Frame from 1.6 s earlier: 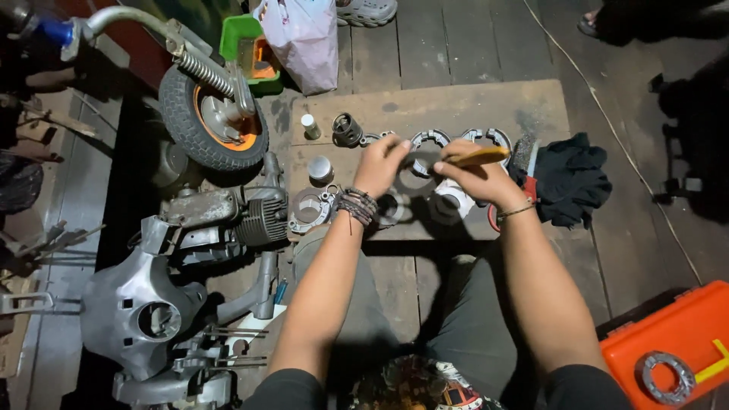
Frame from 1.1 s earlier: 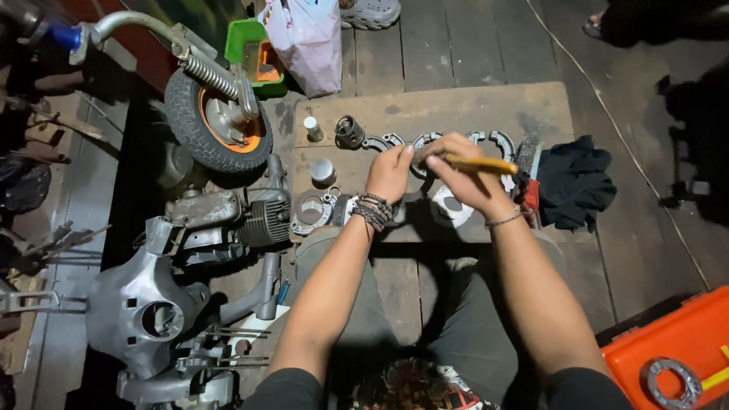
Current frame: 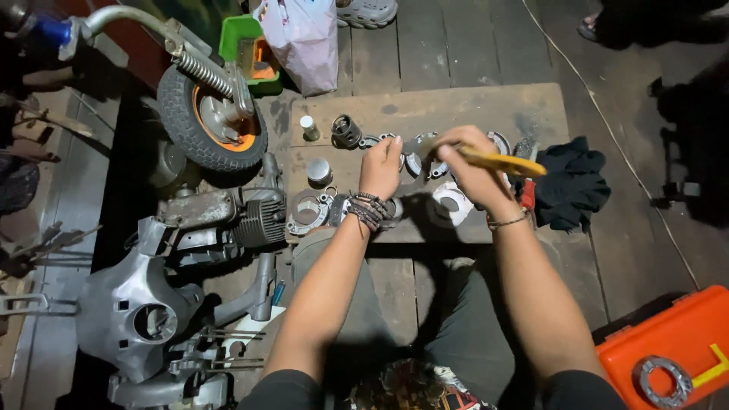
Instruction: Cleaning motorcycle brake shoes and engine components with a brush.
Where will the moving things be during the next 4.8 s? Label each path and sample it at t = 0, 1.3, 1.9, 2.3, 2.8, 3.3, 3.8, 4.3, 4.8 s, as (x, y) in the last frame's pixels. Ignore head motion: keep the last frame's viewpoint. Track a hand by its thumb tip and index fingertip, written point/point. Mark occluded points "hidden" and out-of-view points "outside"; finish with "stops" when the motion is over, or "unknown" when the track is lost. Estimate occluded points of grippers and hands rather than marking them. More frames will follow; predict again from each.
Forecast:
yellow-handled wire brush: (487, 159) (479, 148) (494, 157) (488, 164) (482, 151) (483, 151) (500, 156) (487, 149) (491, 143)
flat metal clutch plate ring: (411, 164) (404, 161) (403, 156) (403, 160) (398, 155) (405, 147) (411, 166) (406, 160) (397, 150)
left hand: (393, 139)/(401, 155) (383, 139)/(394, 150) (379, 135)/(393, 148) (380, 139)/(394, 152) (371, 136)/(385, 147) (367, 136)/(386, 136) (396, 140)/(403, 163) (388, 138)/(398, 156) (365, 131)/(380, 150)
right hand: (440, 149)/(435, 147) (437, 138)/(433, 136) (450, 140)/(446, 136) (440, 152)/(435, 148) (441, 143)/(439, 138) (431, 152)/(431, 149) (452, 144)/(447, 140) (440, 145)/(437, 144) (458, 129)/(455, 127)

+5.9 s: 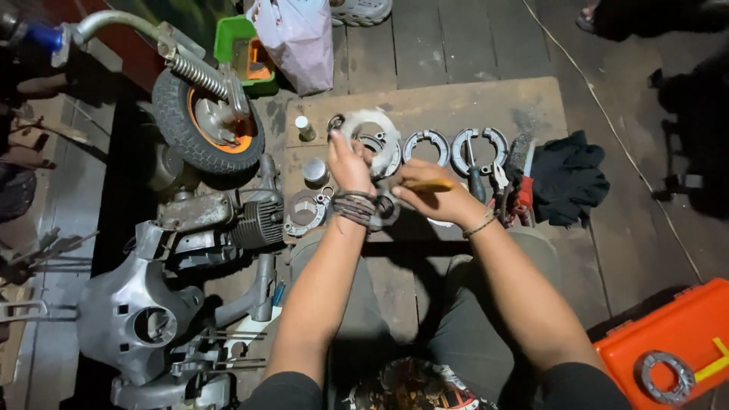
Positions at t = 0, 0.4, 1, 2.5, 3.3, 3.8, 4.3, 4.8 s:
yellow-handled wire brush: (421, 184) (424, 184) (476, 161) (486, 148) (493, 147) (485, 142) (512, 133) (474, 148)
flat metal clutch plate ring: (370, 138) (367, 146) (368, 142) (409, 164) (412, 168) (425, 153) (432, 127) (406, 152)
left hand: (329, 135)/(352, 133) (332, 133)/(353, 133) (328, 126)/(352, 130) (394, 138)/(404, 150) (394, 143)/(406, 154) (423, 152)/(423, 145) (439, 159)/(422, 121) (388, 133)/(395, 138)
right hand: (397, 190)/(399, 191) (392, 183)/(391, 181) (433, 147)/(427, 146) (450, 125)/(446, 125) (448, 135)/(446, 131) (444, 147)/(441, 149) (452, 133)/(454, 135) (426, 157)/(429, 160)

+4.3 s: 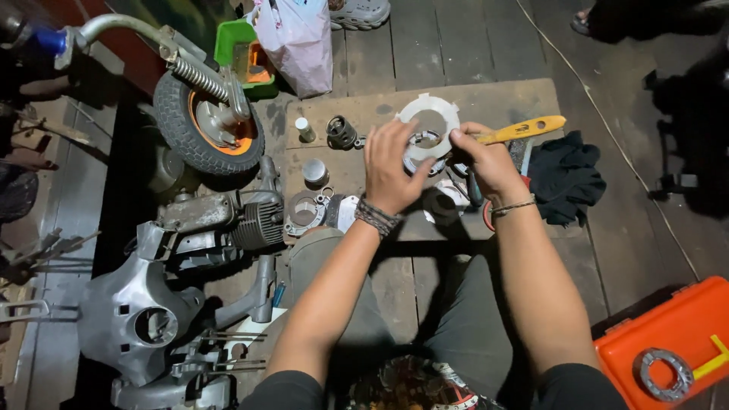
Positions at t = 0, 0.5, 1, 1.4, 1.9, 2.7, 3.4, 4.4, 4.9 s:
yellow-handled wire brush: (508, 133) (470, 149) (472, 158) (480, 153) (482, 164) (467, 165) (462, 164) (480, 161) (478, 156)
flat metal clutch plate ring: (428, 128) (403, 153) (407, 169) (410, 171) (412, 171) (411, 169) (409, 169) (401, 164) (404, 164)
left hand: (436, 159)/(418, 121) (385, 134)/(392, 139) (401, 147)/(395, 149) (402, 146)/(402, 148) (399, 147)/(404, 151) (399, 145)/(404, 148) (399, 143)/(399, 148) (386, 140)/(399, 155) (387, 139)/(402, 152)
right hand: (449, 134)/(450, 136) (423, 157)/(426, 160) (434, 139)/(429, 133) (444, 132)/(440, 127) (437, 143)/(433, 140) (424, 145)/(420, 144) (420, 149)/(416, 148) (435, 145)/(431, 143) (437, 142)/(432, 141)

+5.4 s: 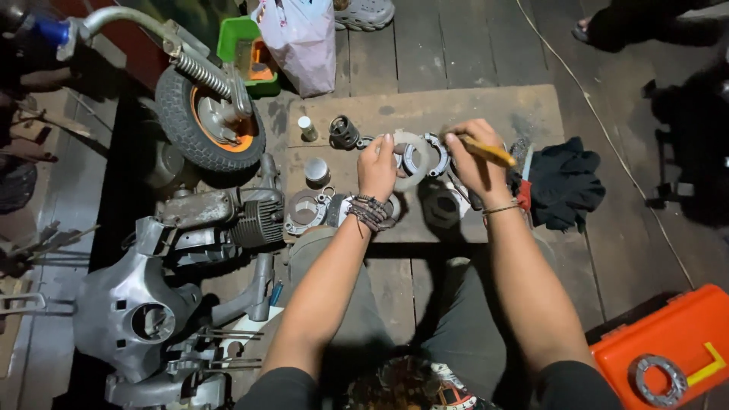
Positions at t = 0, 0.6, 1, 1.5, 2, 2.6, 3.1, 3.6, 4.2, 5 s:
yellow-handled wire brush: (482, 148) (485, 153) (491, 147) (500, 145) (485, 155) (487, 153) (494, 158) (490, 160) (494, 149) (484, 158)
flat metal clutch plate ring: (404, 159) (405, 159) (406, 154) (396, 150) (422, 162) (413, 167) (409, 171) (412, 169) (407, 161) (398, 156)
left hand: (387, 136)/(398, 150) (388, 139)/(399, 146) (384, 134)/(395, 142) (372, 135)/(388, 141) (406, 147)/(412, 156) (397, 144)/(403, 151) (394, 148)/(403, 160) (399, 146)/(408, 157) (391, 142)/(396, 145) (376, 138)/(388, 145)
right hand: (449, 137)/(447, 136) (435, 151)/(431, 147) (443, 143)/(441, 139) (464, 137)/(464, 135) (441, 167)/(442, 170) (453, 139)/(450, 137) (448, 140)/(443, 139) (438, 148)/(434, 147) (443, 146)/(440, 142) (433, 158)/(429, 151)

